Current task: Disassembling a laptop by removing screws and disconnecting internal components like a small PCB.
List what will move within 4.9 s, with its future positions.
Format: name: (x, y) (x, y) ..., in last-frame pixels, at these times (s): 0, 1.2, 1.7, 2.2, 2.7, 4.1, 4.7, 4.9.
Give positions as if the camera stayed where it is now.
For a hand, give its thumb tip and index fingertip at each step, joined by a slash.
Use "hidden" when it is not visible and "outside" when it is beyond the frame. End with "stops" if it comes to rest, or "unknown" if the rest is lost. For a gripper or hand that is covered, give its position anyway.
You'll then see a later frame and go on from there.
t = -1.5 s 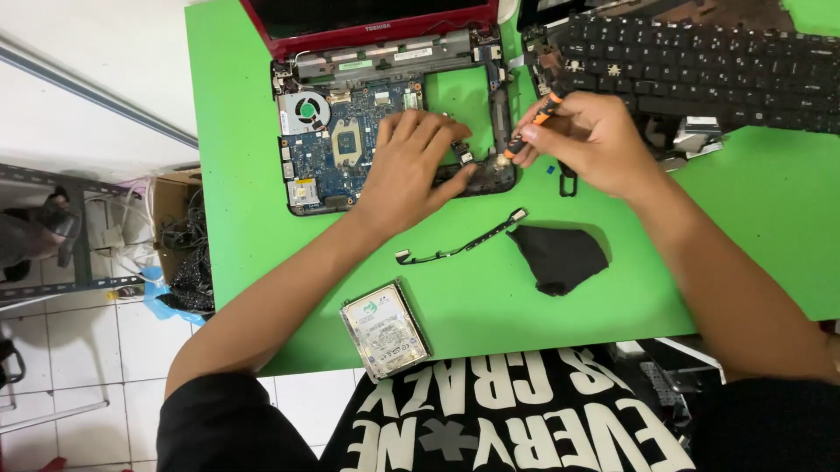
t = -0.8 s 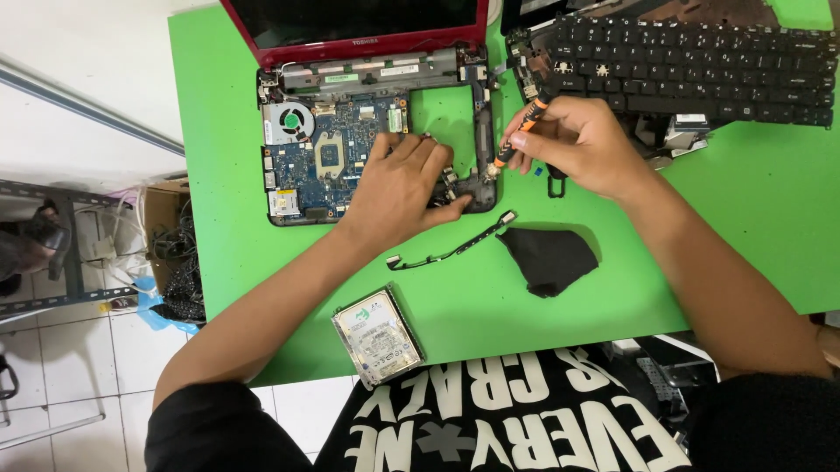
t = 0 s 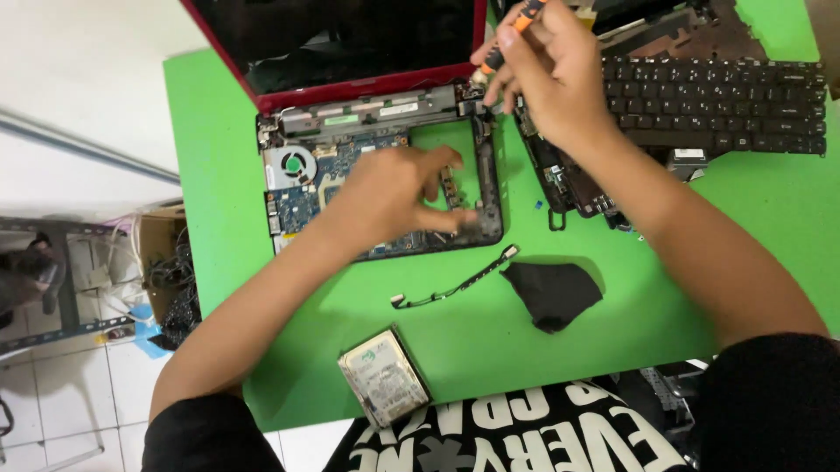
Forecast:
orange and black screwdriver: (509, 38) (497, 41) (478, 49) (483, 47) (471, 40) stops
left hand: (476, 219)/(454, 176) (444, 127)/(443, 105) (458, 83)/(456, 79) (461, 92)/(465, 78) (469, 84)/(467, 75) (449, 84)/(464, 84) (455, 83)/(465, 83) (461, 82)/(477, 74)
right hand: (503, 32)/(503, 43) (488, 48)/(486, 44) (467, 59)/(469, 50) (460, 67)/(494, 58) (477, 52)/(464, 32) (462, 58)/(464, 44) (461, 55)/(467, 49) (468, 51)/(469, 50)

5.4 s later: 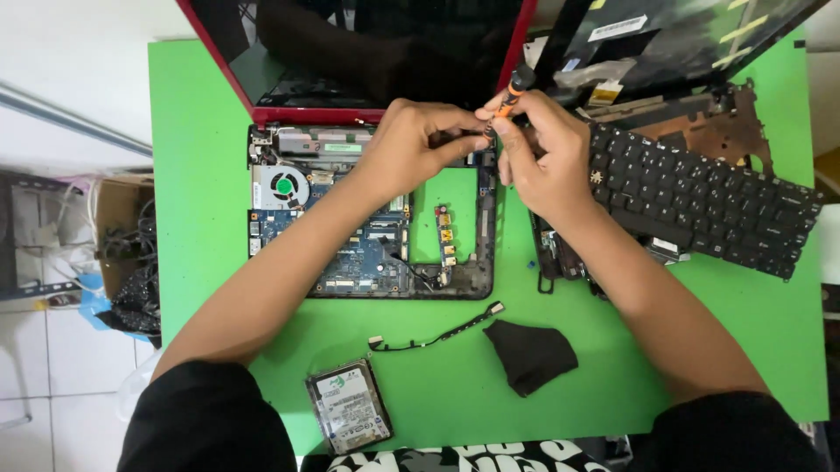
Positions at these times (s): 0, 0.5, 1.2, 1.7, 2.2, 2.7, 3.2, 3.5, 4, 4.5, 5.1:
orange and black screwdriver: (507, 106) (502, 117) (505, 106) (502, 119) (500, 116) (502, 110) (495, 121) (493, 117) (494, 116) (494, 121) (492, 124)
right hand: (505, 114)/(489, 109) (490, 123)/(490, 95) (501, 120)/(501, 82) (489, 128)/(484, 105) (495, 128)/(493, 96) (504, 121)/(493, 101) (487, 132)/(493, 102) (485, 133)/(495, 103) (491, 129)/(493, 108) (485, 130)/(485, 107) (482, 134)/(487, 114)

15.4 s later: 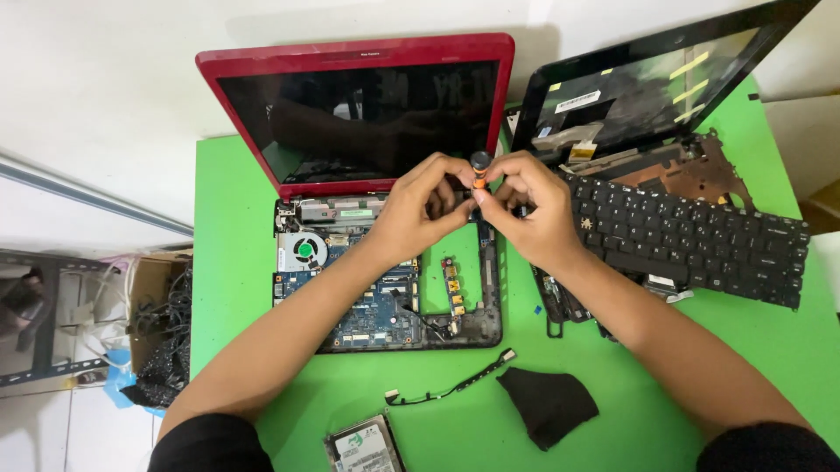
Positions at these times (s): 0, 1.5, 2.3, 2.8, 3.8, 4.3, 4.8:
orange and black screwdriver: (479, 177) (478, 181) (477, 183) (481, 183) (514, 165) (501, 168) (508, 166)
right hand: (478, 191)/(488, 182) (476, 195)/(484, 175) (476, 193)/(484, 177) (479, 189)/(483, 179) (512, 175)/(515, 160) (501, 178)/(503, 165) (501, 179)/(506, 168)

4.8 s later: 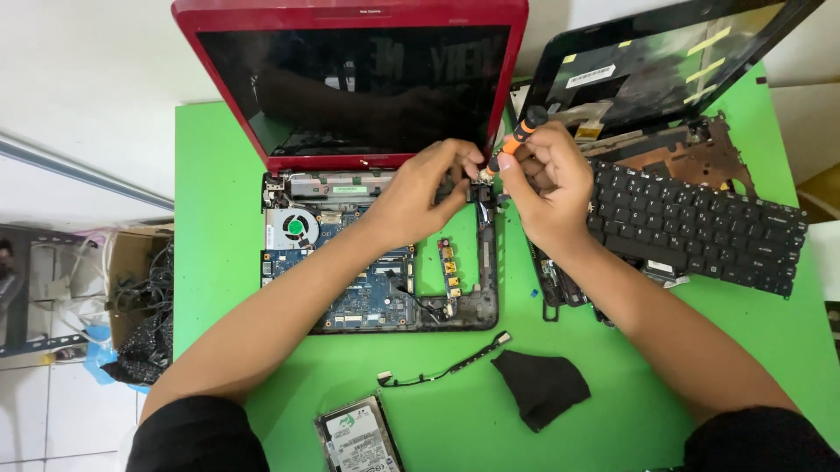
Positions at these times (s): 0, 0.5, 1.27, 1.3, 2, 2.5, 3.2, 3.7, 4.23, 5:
orange and black screwdriver: (512, 143) (511, 145) (504, 143) (504, 143) (510, 144) (520, 141) (524, 140) (510, 140) (519, 142) (551, 143)
left hand: (466, 186)/(481, 160) (468, 190)/(482, 165) (456, 185)/(460, 188) (456, 186)/(460, 189) (466, 191)/(461, 185) (466, 189)/(465, 183) (476, 190)/(470, 179) (476, 182)/(478, 171) (486, 208)/(499, 189) (479, 205)/(472, 174)
right hand: (504, 157)/(510, 144) (506, 156)/(511, 144) (504, 154)/(507, 141) (504, 154)/(507, 141) (506, 157)/(509, 145) (514, 155)/(517, 142) (520, 151)/(523, 138) (504, 154)/(505, 141) (502, 157)/(525, 124) (549, 139)/(575, 102)

